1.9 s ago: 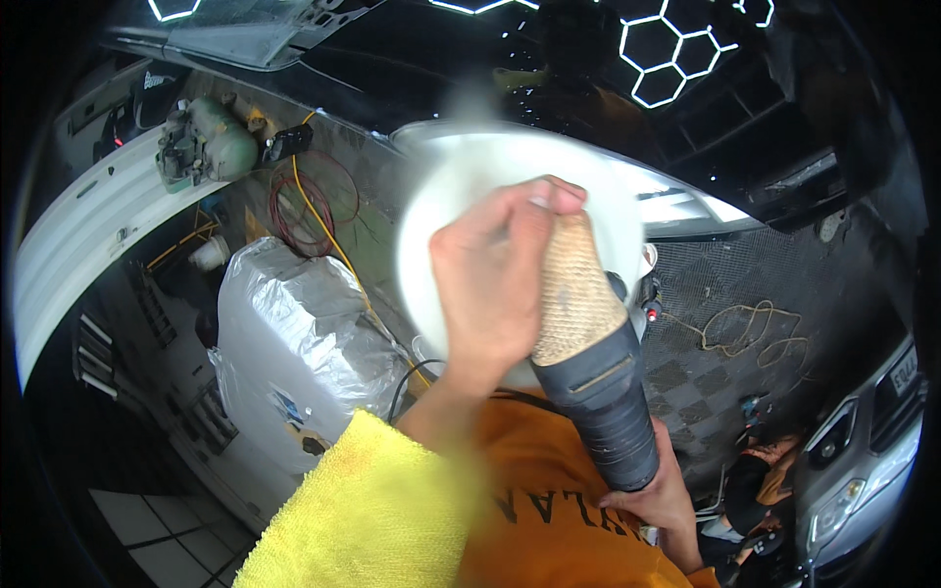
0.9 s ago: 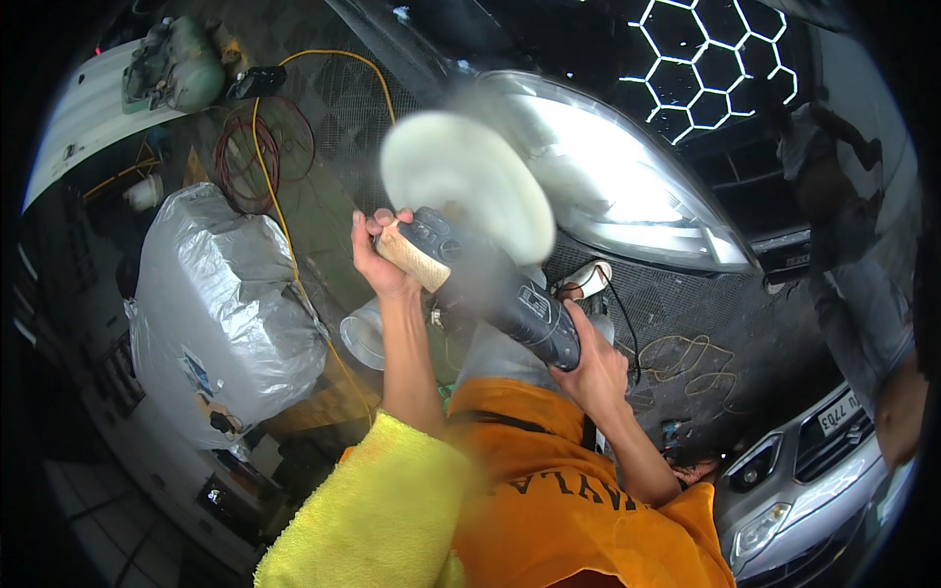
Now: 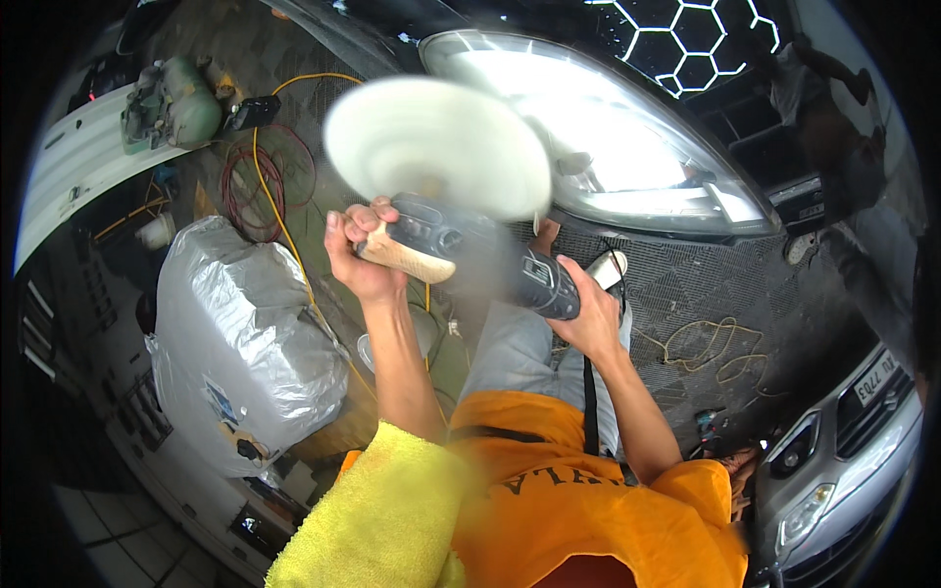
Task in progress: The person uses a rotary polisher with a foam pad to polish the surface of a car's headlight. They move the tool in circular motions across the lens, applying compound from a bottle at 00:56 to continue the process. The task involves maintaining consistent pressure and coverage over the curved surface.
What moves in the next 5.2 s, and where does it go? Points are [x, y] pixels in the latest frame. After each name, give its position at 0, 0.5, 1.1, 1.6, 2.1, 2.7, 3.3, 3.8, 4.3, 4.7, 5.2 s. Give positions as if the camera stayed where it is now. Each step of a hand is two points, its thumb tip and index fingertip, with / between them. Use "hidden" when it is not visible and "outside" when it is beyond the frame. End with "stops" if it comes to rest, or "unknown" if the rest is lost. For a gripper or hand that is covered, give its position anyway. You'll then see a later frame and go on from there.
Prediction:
rotary polisher with white pad: [456, 238] [472, 247] [535, 268] [524, 257] [646, 282] [459, 256] [631, 279] [466, 252] [656, 284] [543, 284] [697, 318]
left hand: [319, 221]/[348, 239] [349, 228]/[372, 249] [427, 237]/[460, 271] [427, 180]/[462, 216] [718, 309]/[726, 298] [351, 167]/[413, 155] [730, 284]/[718, 278] [391, 158]/[447, 156] [752, 279]/[739, 277] [520, 149]/[562, 163] [766, 215]/[753, 230]
right hand: [548, 308]/[560, 255] [564, 310]/[570, 258] [599, 337]/[619, 285] [568, 346]/[595, 288] [564, 353]/[594, 321] [465, 351]/[510, 286] [521, 331]/[552, 300] [464, 336]/[502, 274] [548, 348]/[575, 314] [520, 400]/[560, 321] [634, 450]/[661, 379]

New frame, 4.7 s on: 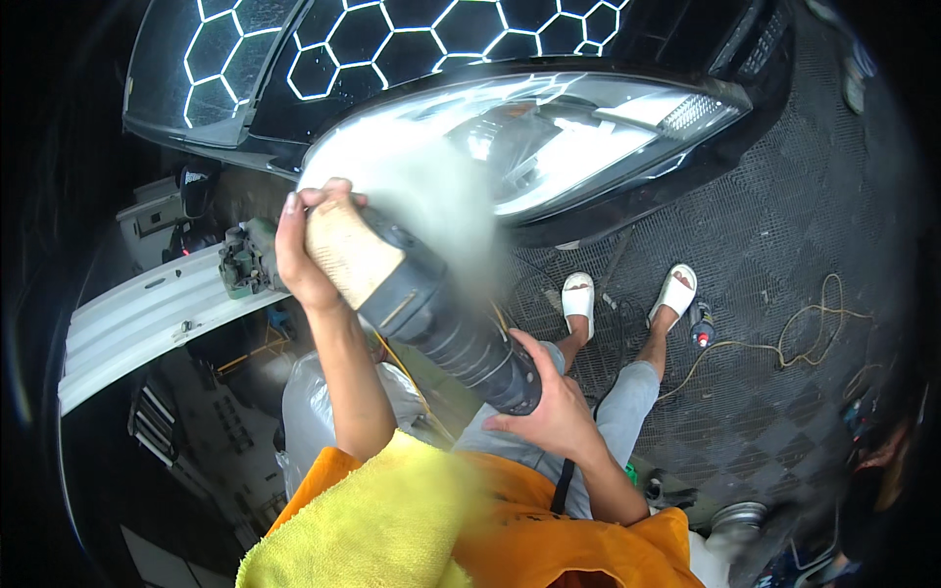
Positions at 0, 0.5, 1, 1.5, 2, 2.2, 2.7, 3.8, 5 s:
rotary polisher with white pad: [404, 282] [617, 246] [390, 268] [488, 247] [545, 249] [636, 243] [537, 256] [701, 241] [582, 269]
left hand: [289, 200]/[323, 192] [547, 71]/[588, 99] [270, 178]/[308, 168] [372, 101]/[424, 102] [435, 82]/[494, 94] [551, 62]/[604, 94] [423, 99]/[475, 112] [708, 103]/[723, 135] [579, 213]/[594, 215]
right hand: [492, 424]/[523, 334] [650, 472]/[685, 365] [544, 493]/[571, 354] [619, 548]/[655, 389] [644, 499]/[677, 378] [679, 496]/[711, 388] [631, 461]/[651, 357] [700, 412]/[717, 347] [594, 376]/[618, 324]

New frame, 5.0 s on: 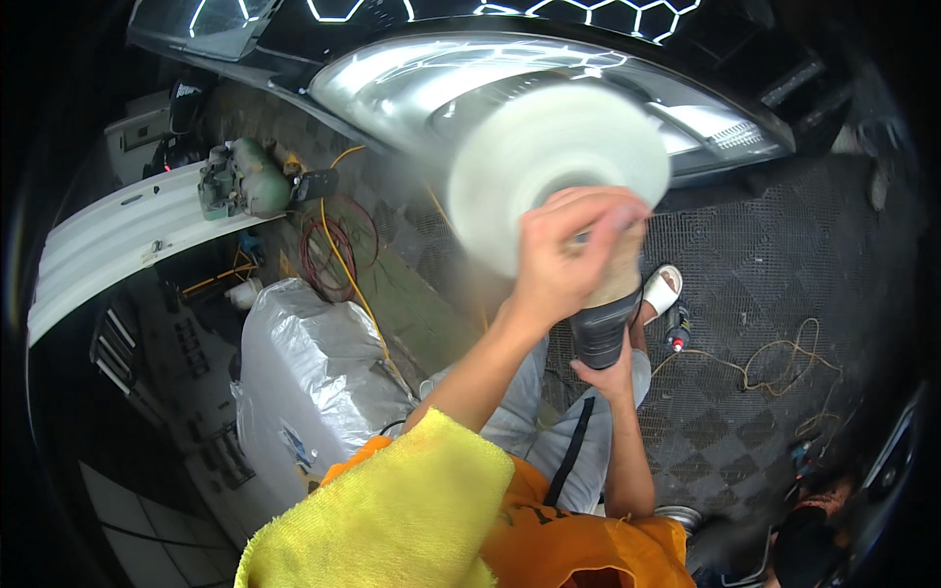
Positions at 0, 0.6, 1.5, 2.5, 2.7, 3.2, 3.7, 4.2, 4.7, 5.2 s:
rotary polisher with white pad: [591, 257] [414, 234] [363, 205] [460, 254] [408, 228] [465, 257] [449, 245] [467, 261] [393, 213] [473, 284]
left hand: [621, 208]/[632, 213] [316, 210]/[336, 222] [263, 192]/[284, 202] [365, 225]/[383, 240] [314, 203]/[332, 214] [373, 218]/[391, 227] [365, 216]/[399, 204] [399, 217]/[423, 217] [326, 174]/[352, 169] [418, 217]/[437, 222]
right hand: [574, 363]/[606, 316] [496, 311]/[509, 260] [460, 273]/[469, 222] [535, 330]/[550, 280] [501, 308]/[513, 254] [574, 357]/[581, 278] [554, 390]/[565, 282] [549, 415]/[575, 313] [500, 382]/[510, 263] [530, 469]/[578, 370]

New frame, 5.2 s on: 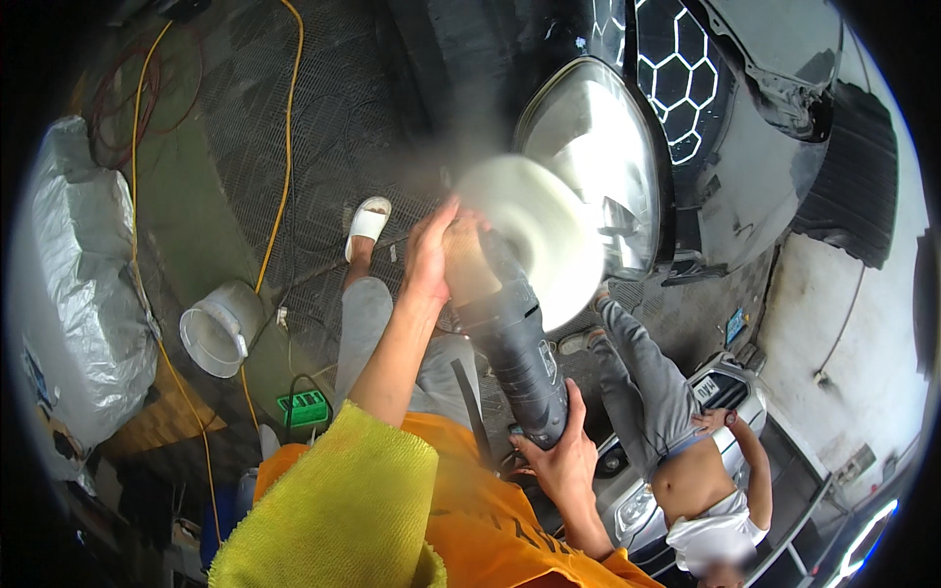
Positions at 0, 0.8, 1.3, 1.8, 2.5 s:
rotary polisher with white pad: [507, 301] [527, 301] [557, 281] [542, 240] [548, 291]
left hand: [450, 195]/[464, 212] [471, 168]/[488, 189] [519, 118]/[545, 144] [567, 55]/[571, 94] [633, 282]/[637, 270]
right hand: [516, 440]/[575, 381] [534, 482]/[608, 411] [562, 458]/[627, 381] [520, 408]/[569, 324] [459, 382]/[488, 337]

